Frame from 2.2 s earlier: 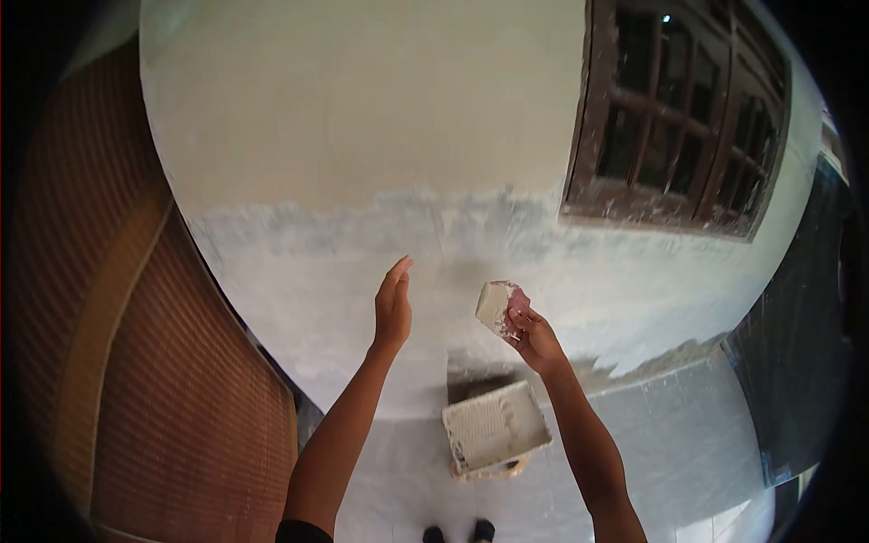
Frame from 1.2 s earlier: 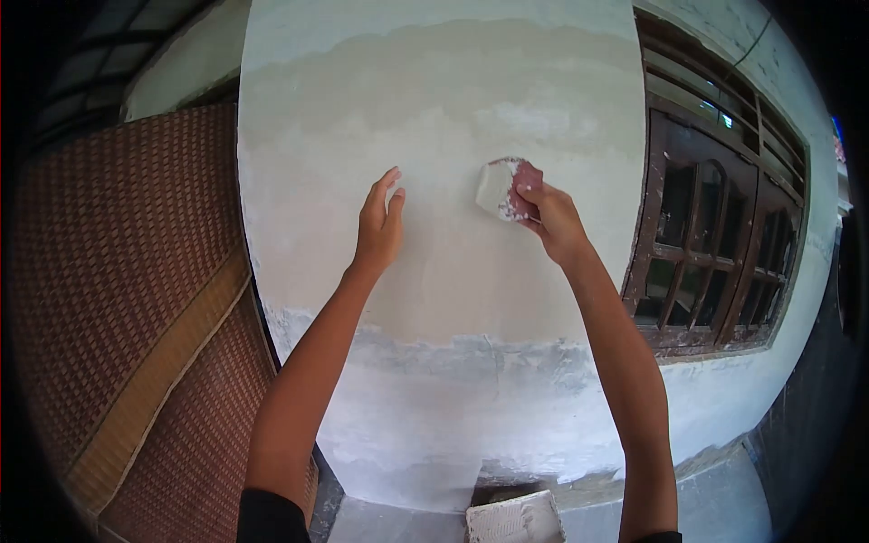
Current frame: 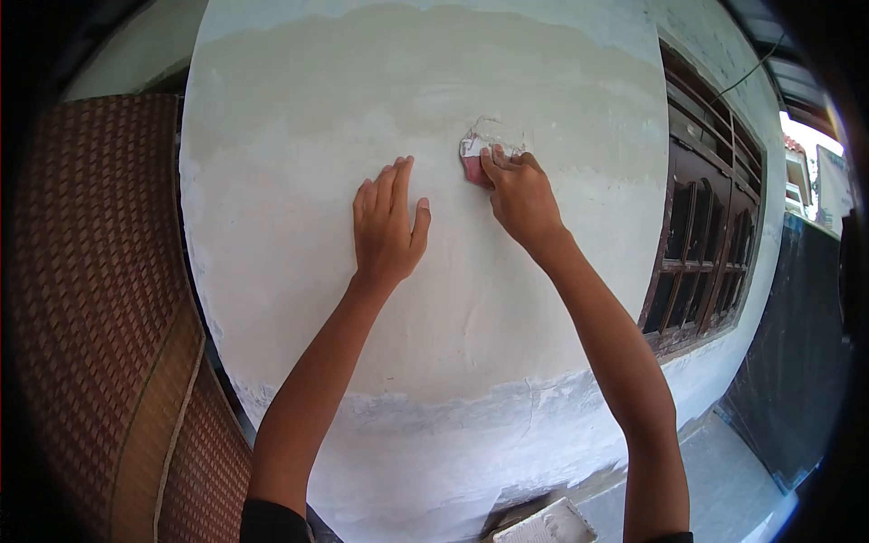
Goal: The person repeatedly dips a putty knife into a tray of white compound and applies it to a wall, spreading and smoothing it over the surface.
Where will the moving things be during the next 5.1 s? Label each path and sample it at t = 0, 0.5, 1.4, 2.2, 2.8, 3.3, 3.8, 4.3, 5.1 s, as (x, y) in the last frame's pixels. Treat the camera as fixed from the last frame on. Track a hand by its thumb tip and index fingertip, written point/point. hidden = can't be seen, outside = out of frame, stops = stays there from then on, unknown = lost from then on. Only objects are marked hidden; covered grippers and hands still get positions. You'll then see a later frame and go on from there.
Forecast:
red putty scraper coated in white compound: (483, 157) (492, 207) (519, 123) (576, 140) (543, 150) (591, 155) (540, 150) (593, 160) (564, 126)
right hand: (505, 183)/(488, 152) (516, 236)/(493, 211) (535, 116)/(537, 122) (583, 130)/(580, 135) (557, 142)/(560, 148) (601, 149)/(597, 152) (555, 147)/(560, 149) (605, 155)/(603, 158) (576, 121)/(583, 122)

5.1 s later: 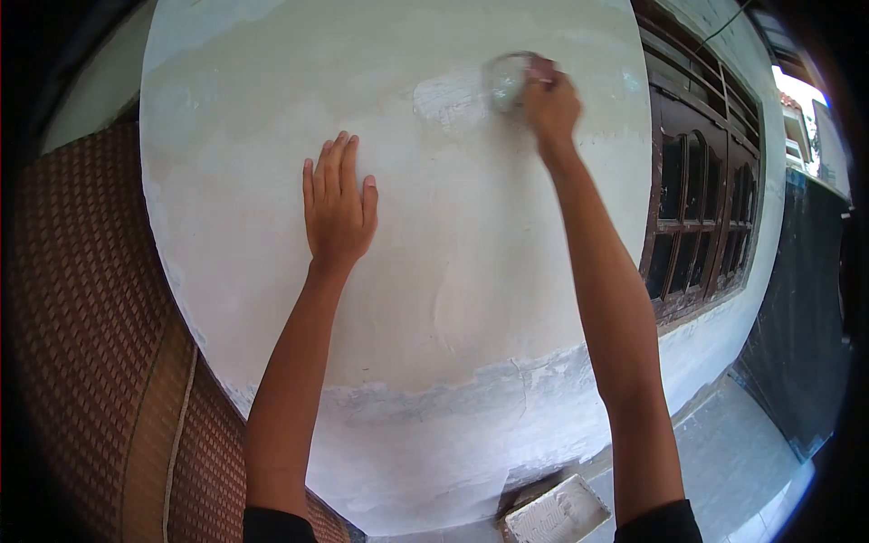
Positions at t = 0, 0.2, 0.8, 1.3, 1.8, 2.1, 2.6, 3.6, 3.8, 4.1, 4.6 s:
red putty scraper coated in white compound: (519, 83) (498, 87) (574, 119) (613, 135) (594, 120) (489, 99) (635, 113) (507, 94) (619, 116) (519, 88) (600, 98)
right hand: (529, 75)/(541, 75) (518, 71)/(517, 77) (584, 112)/(588, 118) (623, 131)/(625, 136) (608, 116)/(609, 121) (504, 86)/(507, 84) (647, 110)/(645, 113) (518, 85)/(529, 86) (631, 110)/(628, 115) (537, 74)/(537, 78) (612, 92)/(609, 99)

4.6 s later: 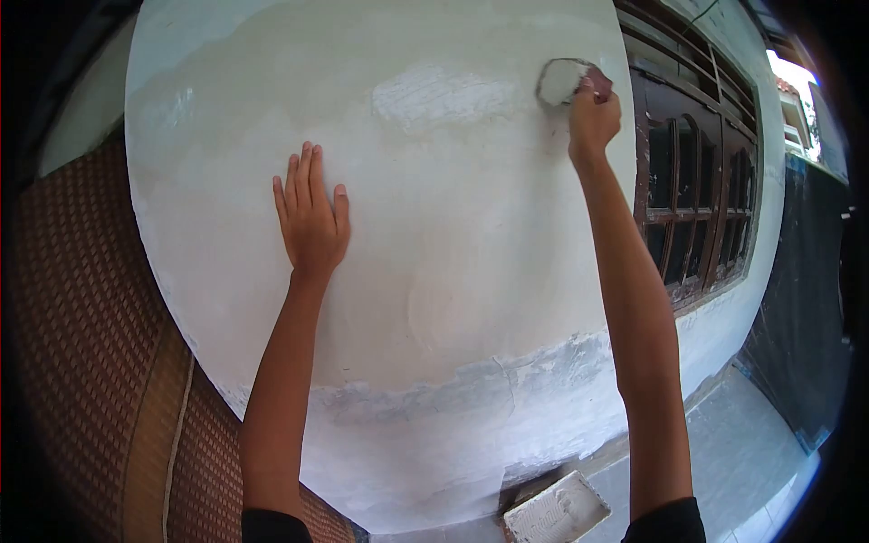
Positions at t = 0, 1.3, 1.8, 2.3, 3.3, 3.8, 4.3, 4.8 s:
red putty scraper coated in white compound: (572, 84) (475, 99) (430, 111) (455, 82) (409, 75) (433, 69) (440, 87) (413, 111)
right hand: (583, 77)/(583, 85) (484, 89)/(492, 90) (443, 102)/(454, 98) (457, 77)/(470, 77) (420, 60)/(430, 58) (441, 57)/(454, 60) (452, 75)/(464, 75) (425, 101)/(436, 95)

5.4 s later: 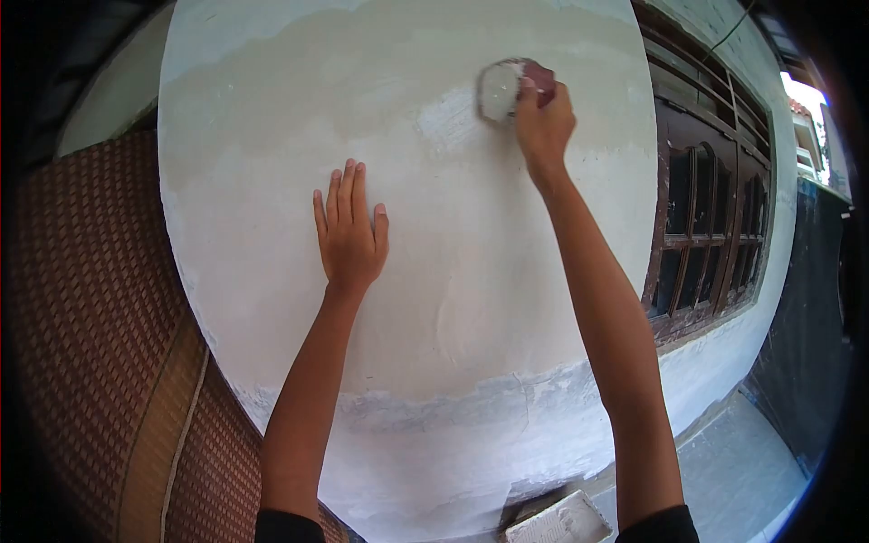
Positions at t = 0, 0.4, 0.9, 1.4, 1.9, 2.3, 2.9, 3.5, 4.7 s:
red putty scraper coated in white compound: (513, 90) (543, 86) (576, 115) (612, 192) (624, 259) (629, 355) (592, 502) (581, 524) (557, 515)
right hand: (525, 84)/(529, 91) (551, 78)/(557, 84) (589, 112)/(595, 116) (623, 186)/(618, 189) (635, 255)/(628, 254) (640, 349)/(635, 345) (596, 497)/(596, 496) (584, 522)/(588, 519) (559, 518)/(559, 516)

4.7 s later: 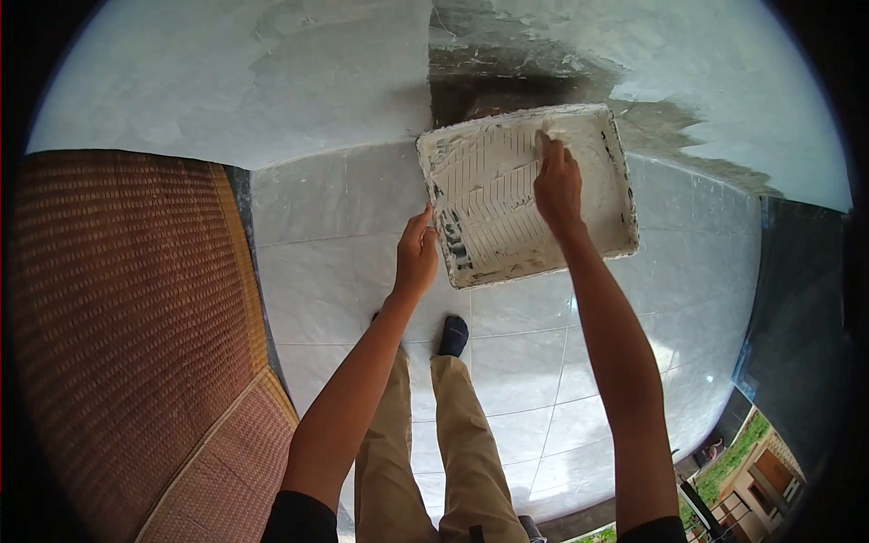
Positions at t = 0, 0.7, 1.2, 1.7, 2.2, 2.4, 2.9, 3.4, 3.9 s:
red putty scraper coated in white compound: (543, 145) (438, 192) (453, 200) (456, 192) (505, 185) (541, 123) hidden hidden hidden
left hand: (430, 229)/(430, 204) (428, 228)/(432, 209) (423, 227)/(430, 208) (419, 228)/(428, 209) (398, 192)/(399, 159) (310, 88)/(325, 40) unknown
right hand: (546, 155)/(547, 150) (451, 209)/(450, 197) (461, 198)/(468, 198) (464, 182)/(461, 178) (530, 176)/(511, 159) (577, 125)/(546, 92) unknown

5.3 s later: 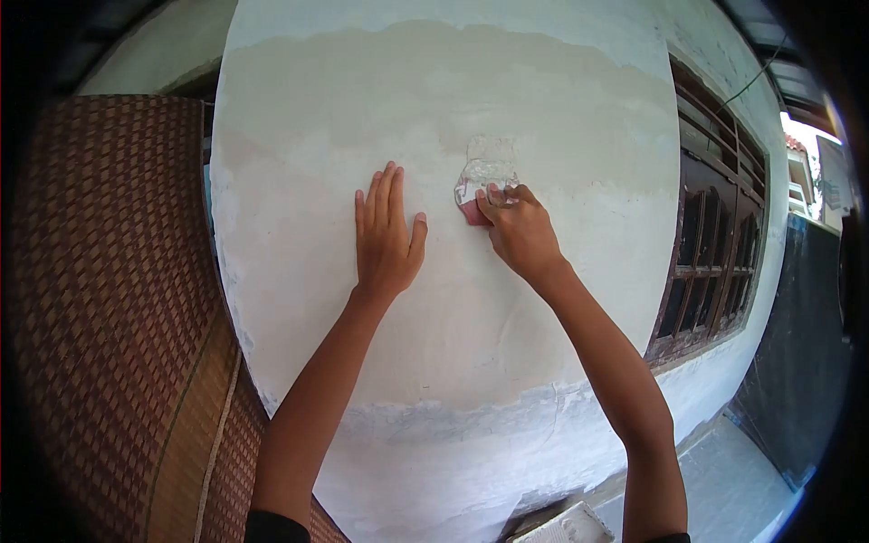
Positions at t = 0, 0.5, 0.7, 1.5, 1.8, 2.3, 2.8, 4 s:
red putty scraper coated in white compound: (482, 193) (499, 231) (501, 194) (561, 143) (527, 147) (553, 146) (541, 156) (580, 175)
right hand: (502, 218)/(484, 193) (518, 253)/(502, 230) (524, 215)/(518, 201) (571, 138)/(573, 143) (538, 138)/(544, 140) (565, 139)/(565, 143) (555, 145)/(559, 148) (589, 168)/(587, 171)

